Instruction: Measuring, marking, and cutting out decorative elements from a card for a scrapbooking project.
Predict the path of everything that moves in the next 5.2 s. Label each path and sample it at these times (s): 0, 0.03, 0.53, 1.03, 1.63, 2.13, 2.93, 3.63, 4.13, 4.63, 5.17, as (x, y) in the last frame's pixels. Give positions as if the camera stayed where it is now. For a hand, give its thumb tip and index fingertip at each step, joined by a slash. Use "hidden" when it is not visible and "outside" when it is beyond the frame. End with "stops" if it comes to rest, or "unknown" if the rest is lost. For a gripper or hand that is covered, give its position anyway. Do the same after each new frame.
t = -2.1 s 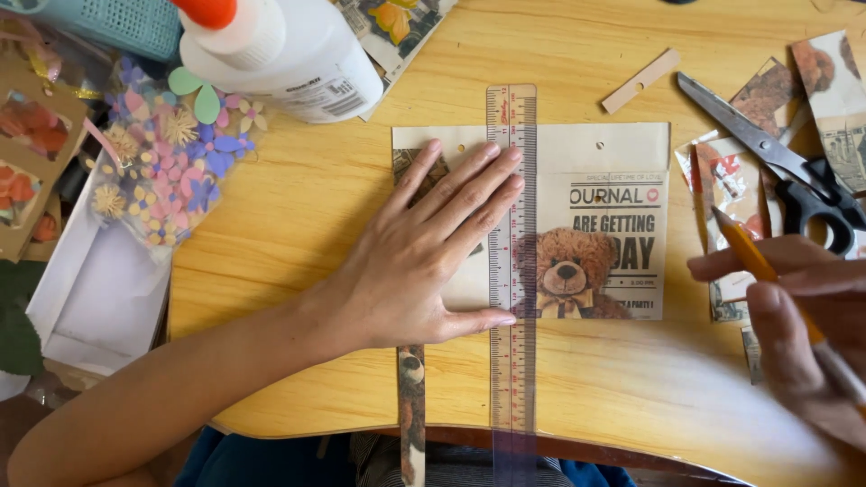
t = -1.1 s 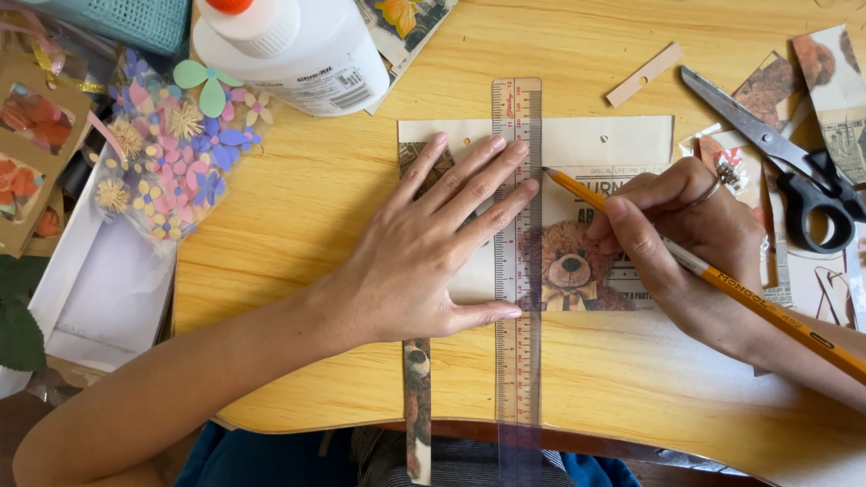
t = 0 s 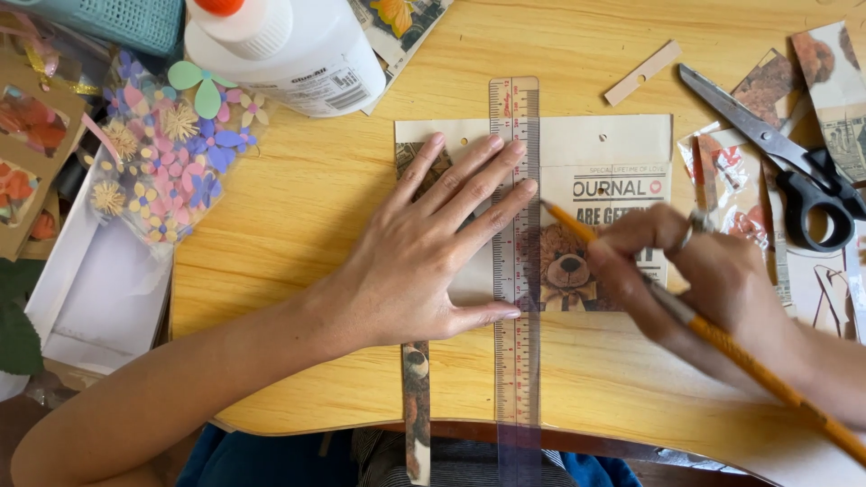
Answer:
yellow pencil: (701, 329) (701, 341) (675, 437) (747, 336) (717, 329) stops
clear plastic ruler: (516, 281) (515, 281) (520, 288) (451, 295) (452, 299) (450, 319) (470, 339) stops
teddy bear printed card: (544, 216) (544, 216) (544, 216) (544, 216) (544, 216) (604, 185) outside outside outside outside hidden
long bear-print paper strip: (415, 399) (415, 399) (415, 399) (415, 399) (415, 399) (429, 398) (596, 133) (416, 399) stops
black-handled scissors: (792, 154) (792, 154) (792, 154) (792, 154) (792, 154) (792, 154) (792, 154) (792, 154) (819, 199) (829, 214) (824, 264)
left hand: (526, 323)/(536, 183) (526, 324)/(535, 183) (527, 320)/(537, 183) (431, 272)/(490, 169) (499, 383)/(525, 281) (504, 366)/(525, 273) (607, 318)/(581, 299) (689, 211)/(716, 168) (662, 272)/(674, 258) (583, 205)/(525, 278) (548, 215)/(644, 300)
right hand: (608, 261)/(613, 268) (611, 269)/(616, 280) (600, 405)/(621, 391) (748, 295)/(708, 265) (743, 219)/(722, 130) (776, 156)/(751, 148) outside outside (828, 237)/outside (859, 265)/(842, 235) (700, 340)/(692, 291)

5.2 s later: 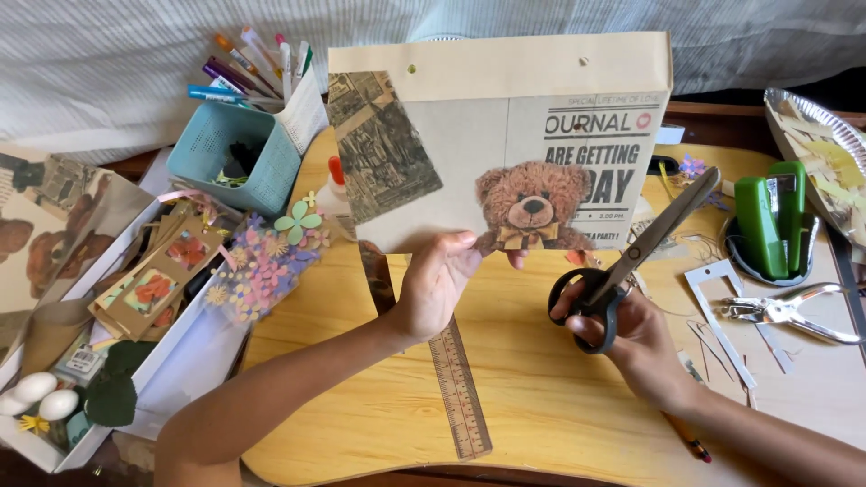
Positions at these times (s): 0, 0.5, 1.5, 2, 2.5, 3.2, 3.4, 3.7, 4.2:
yellow pencil: (677, 422) (677, 422) (677, 422) (677, 422) (677, 422) (620, 323) (567, 318) stops
clear plastic ruler: (447, 354) (447, 354) (469, 334) (472, 329) (476, 324) (486, 324) (484, 325) (483, 317) (481, 310)
teddy bear printed card: (498, 145) (547, 268) (516, 285) (490, 282) stops
black-handled scissors: (620, 273) (664, 269) (636, 262) stops
left hand: (466, 235)/(512, 268) (508, 303)/(547, 320) outside/(482, 462) unknown
right hand: (575, 322)/(568, 300) (684, 308)/(685, 276) (561, 335)/(566, 264) (541, 295)/(519, 252) (645, 348)/(610, 337) (599, 347)/(589, 317) (544, 332)/(538, 300) (545, 326)/(535, 297) (547, 323)/(536, 295)

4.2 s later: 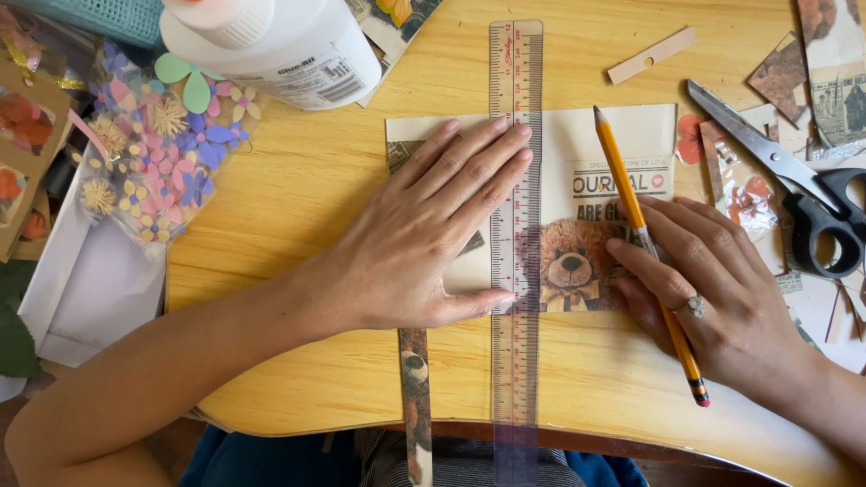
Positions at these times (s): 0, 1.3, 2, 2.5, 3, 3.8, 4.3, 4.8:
yellow pencil: (649, 252) (718, 269) (731, 253) (714, 254) (708, 290) (704, 419) (699, 396) (707, 365)
right hand: (619, 278)/(616, 243) (716, 323)/(691, 244) (665, 189)/(681, 211) (658, 194)/(681, 215) (633, 247)/(654, 256) (648, 386)/(648, 385) (642, 371)/(649, 359) (639, 323)/(654, 323)

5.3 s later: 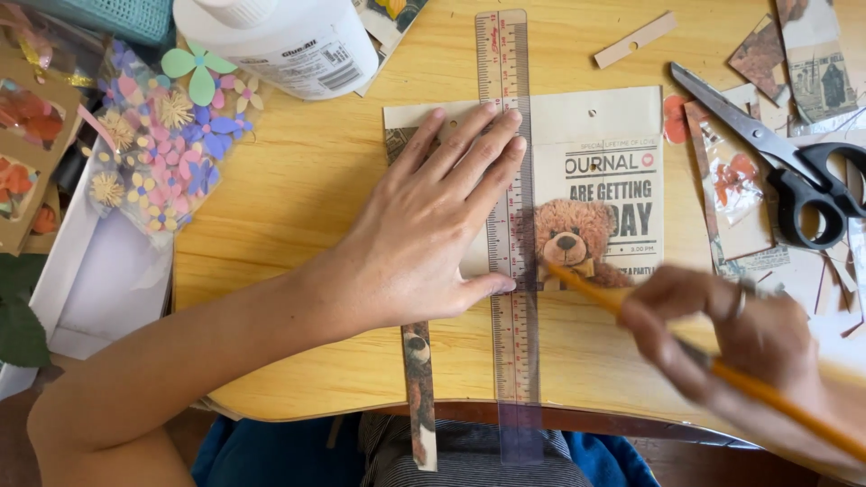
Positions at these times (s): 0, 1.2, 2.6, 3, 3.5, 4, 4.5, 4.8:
yellow pencil: (706, 363) (765, 279) (701, 215) (692, 260) (672, 316) (654, 324) (629, 363) (651, 342)
right hand: (631, 321)/(642, 331) (740, 293)/(753, 202) (599, 169)/(617, 198) (591, 192)/(610, 205) (581, 239)/(606, 262) (580, 253)/(605, 268) (579, 324)/(599, 330) (582, 286)/(606, 302)

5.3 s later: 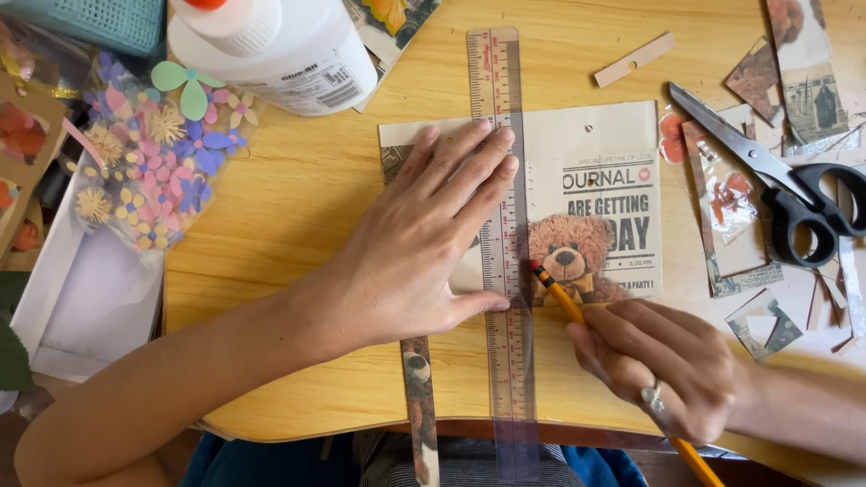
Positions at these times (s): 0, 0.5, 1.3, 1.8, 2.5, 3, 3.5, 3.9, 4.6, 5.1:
yellow pencil: (639, 390) (634, 414) (706, 174) (635, 234) (731, 203) (721, 196) stops
clear plastic ruler: (506, 254) (506, 257) (509, 274) (511, 272) (513, 264) (513, 256) stops
left hand: (512, 312)/(516, 163) (511, 312)/(515, 163) (510, 313)/(521, 167) (513, 314)/(518, 165) (516, 313)/(521, 163) (519, 314)/(523, 161) (518, 312)/(525, 161) (518, 312)/(525, 162) (513, 327)/(524, 159) (509, 331)/(517, 141)
right hand: (573, 339)/(604, 351) (567, 369)/(602, 382) (641, 129)/(675, 87) (650, 262)/(668, 262) (674, 165)/(694, 174) stops

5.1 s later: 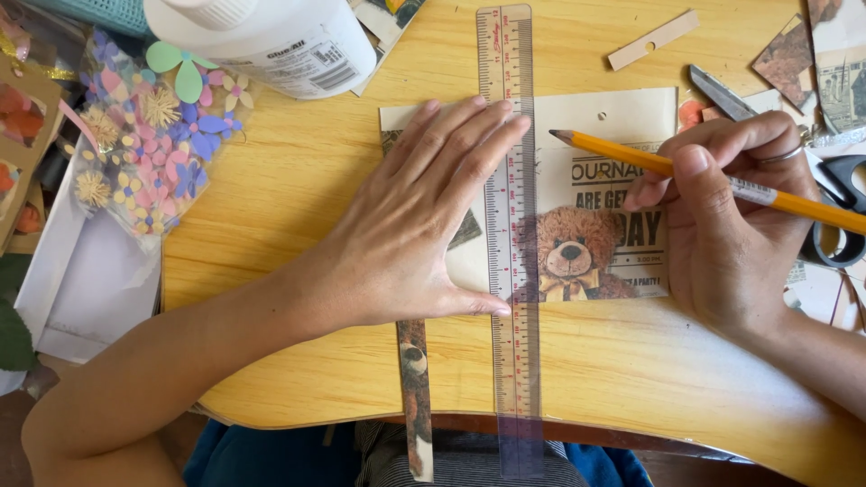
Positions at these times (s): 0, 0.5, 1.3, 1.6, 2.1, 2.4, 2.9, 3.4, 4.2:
yellow pencil: (733, 185) (733, 184) (731, 186) (731, 185) (749, 194) (730, 237) (702, 222) (695, 244) (698, 383)
left hand: (508, 325)/(518, 126) (508, 328)/(514, 123) (504, 321)/(527, 148) stops
right hand: (687, 151)/(712, 163) (687, 151)/(713, 163) (688, 152)/(712, 162) (687, 151)/(712, 163) (704, 153)/(688, 154) (643, 180)/(663, 193) (607, 160)/(637, 190) (591, 184)/(617, 213) (599, 332)/(635, 342)

